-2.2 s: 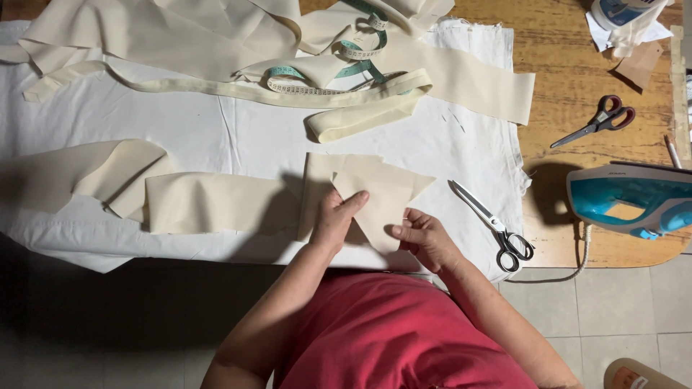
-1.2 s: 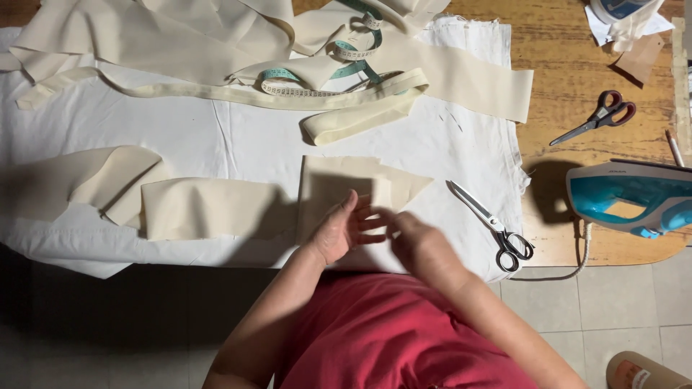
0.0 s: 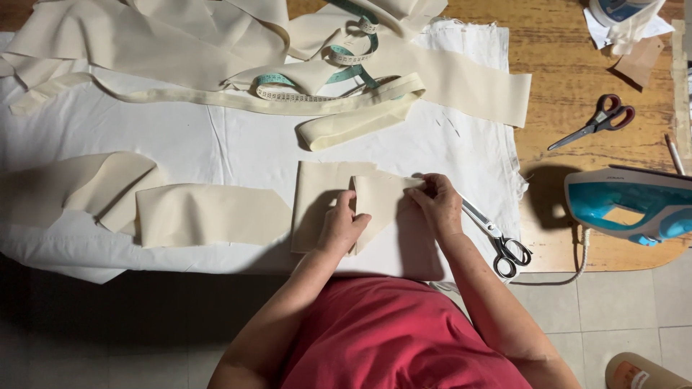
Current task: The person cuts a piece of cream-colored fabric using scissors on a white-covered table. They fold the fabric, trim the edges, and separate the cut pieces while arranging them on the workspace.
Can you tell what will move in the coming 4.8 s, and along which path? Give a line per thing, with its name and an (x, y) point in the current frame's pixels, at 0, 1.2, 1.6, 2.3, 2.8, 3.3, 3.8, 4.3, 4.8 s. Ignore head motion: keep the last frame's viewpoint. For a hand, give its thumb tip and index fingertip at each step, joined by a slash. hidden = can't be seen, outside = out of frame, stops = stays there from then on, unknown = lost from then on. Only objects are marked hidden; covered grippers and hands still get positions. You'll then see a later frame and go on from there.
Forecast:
black-handled tailor's shears: (493, 230) (493, 230) (493, 230) (489, 234) (461, 269) (340, 343) (323, 325) (317, 301) (320, 298)
left hand: (369, 217)/(355, 194) (357, 233)/(351, 224) (346, 232)/(333, 229) (378, 231)/(384, 201) (358, 214)/(364, 184) (320, 252)/(316, 258) (330, 255)/(324, 255) (323, 250)/(328, 253) (322, 249)/(326, 254)
right hand: (408, 191)/(423, 178) (413, 192)/(426, 179) (465, 215)/(484, 201) (504, 267)/(508, 235) (462, 304)/(472, 289) (342, 371)/(352, 360) (326, 342)/(335, 344) (320, 317)/(334, 329) (319, 317)/(332, 328)

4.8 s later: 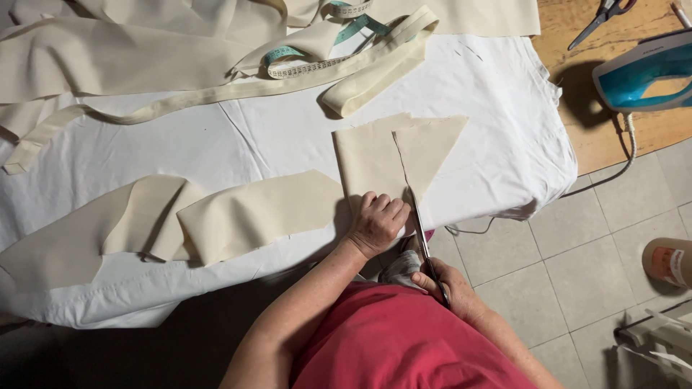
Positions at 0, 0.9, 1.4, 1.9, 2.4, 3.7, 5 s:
black-handled tailor's shears: (424, 246) (420, 231) (416, 220) (415, 213) (411, 209) (409, 195) (406, 182)
right hand: (412, 274)/(424, 283) (411, 257)/(420, 264) (406, 247)/(414, 254) (404, 237)/(415, 245) (404, 234)/(413, 246) (397, 217)/(409, 230) (394, 197)/(406, 216)

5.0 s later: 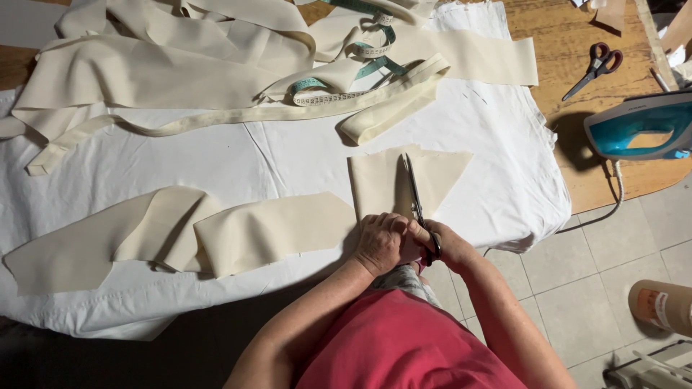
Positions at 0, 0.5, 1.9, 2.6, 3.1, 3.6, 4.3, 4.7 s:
black-handled tailor's shears: (417, 210) (418, 208) (414, 198) (452, 197) (521, 177) (539, 174) stops
triangular cream fabric piece: (437, 177) (437, 177) (437, 177) (437, 177) (437, 177) (433, 174) (447, 171) (450, 173)
folded cream fabric rectangle: (378, 185) (378, 185) (378, 185) (350, 188) (245, 140) stops
left hand: (401, 233)/(402, 233) (400, 233)/(405, 229) (396, 233)/(401, 227) (330, 187)/(327, 183) (335, 191)/(321, 180) (425, 197)/(406, 195) (420, 164)/(412, 159) (423, 171)/(417, 162)
right hand: (404, 223)/(413, 242) (404, 221)/(414, 240) (400, 209)/(411, 226) (462, 204)/(453, 227) (512, 212)/(528, 195) (461, 172)/(455, 147) (468, 198)/(471, 197) (532, 210)/(543, 192)

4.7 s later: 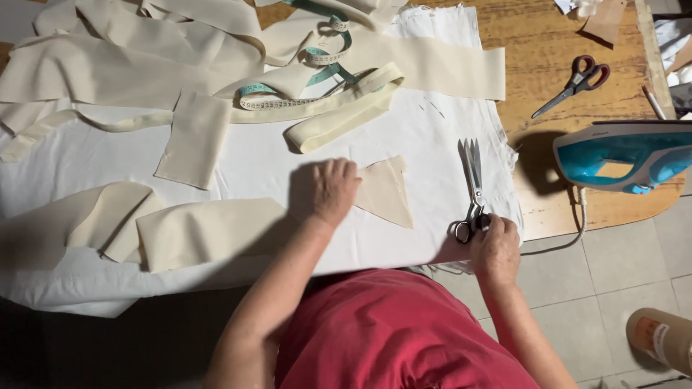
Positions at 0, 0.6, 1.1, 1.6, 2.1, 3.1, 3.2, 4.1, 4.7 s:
black-handled tailor's shears: (477, 198) (477, 198) (477, 198) (478, 201) (481, 216) (460, 257) (461, 257) (428, 244) (423, 241)
left hand: (363, 184)/(355, 176) (395, 226)/(388, 206) (403, 223)/(395, 214) (401, 222)/(396, 216) (394, 216)/(391, 205) stops
right hand: (481, 233)/(492, 215) (424, 232)/(425, 216) (411, 221)/(413, 217) (473, 241)/(488, 217) (472, 255)/(484, 232) (451, 296)/(474, 268) (453, 297)/(475, 271) (443, 278)/(431, 258) (428, 274)/(426, 261)

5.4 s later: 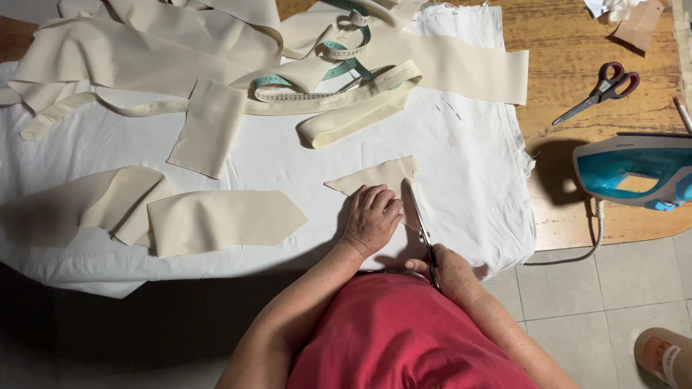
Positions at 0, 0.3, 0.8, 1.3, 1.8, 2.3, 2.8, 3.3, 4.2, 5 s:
black-handled tailor's shears: (425, 234) (423, 230) (422, 227) (421, 219) (422, 219) (420, 213) (421, 208) (421, 208) (424, 203) (472, 179)
left hand: (402, 214)/(398, 204) (402, 214)/(399, 201) (402, 214)/(399, 198) (404, 214)/(394, 185) (401, 217)/(392, 182) (402, 216)/(393, 181) (401, 217)/(393, 182) (401, 217)/(392, 182) (400, 218)/(391, 183) (392, 225)/(391, 187)
right hand: (406, 262)/(428, 264) (402, 262)/(428, 258) (400, 253)/(425, 255) (422, 253)/(423, 240) (412, 253)/(419, 244) (402, 239)/(424, 239) (406, 241)/(419, 236) (403, 237)/(424, 234) (410, 233)/(431, 229) (436, 192)/(452, 168)

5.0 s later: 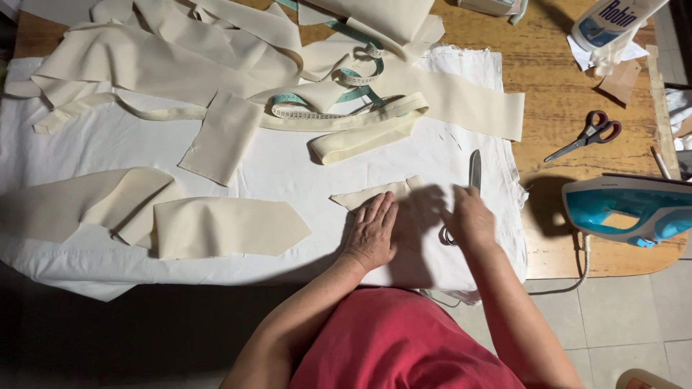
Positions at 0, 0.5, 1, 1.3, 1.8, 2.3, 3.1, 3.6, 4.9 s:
triangular cream fabric piece: (387, 199) (387, 199) (395, 206) (391, 212) (339, 256) (384, 231) (488, 223) (493, 227) (467, 239)
long pointed cream fabric strip: (155, 215) (155, 215) (155, 215) (155, 215) (155, 215) (156, 216) (239, 224) (247, 224) (230, 227)
thin cream fabric trimming: (417, 192) (439, 256) hidden hidden hidden hidden hidden hidden hidden
left hand: (393, 241)/(394, 205) (403, 240)/(396, 204) (385, 197)/(383, 181) (379, 198)/(388, 194) (331, 246)/(326, 239) (294, 237)/(290, 240) (420, 226)/(418, 222) (372, 244)/(377, 235) (184, 216)/(177, 215)
right hand: (437, 213)/(453, 192) (444, 267)/(452, 273) (467, 359)/(465, 375) (445, 305)/(453, 304) (362, 254)/(359, 241) (387, 226)/(392, 219) (494, 236)/(501, 231) (517, 243)/(526, 242) (352, 231)/(356, 196)

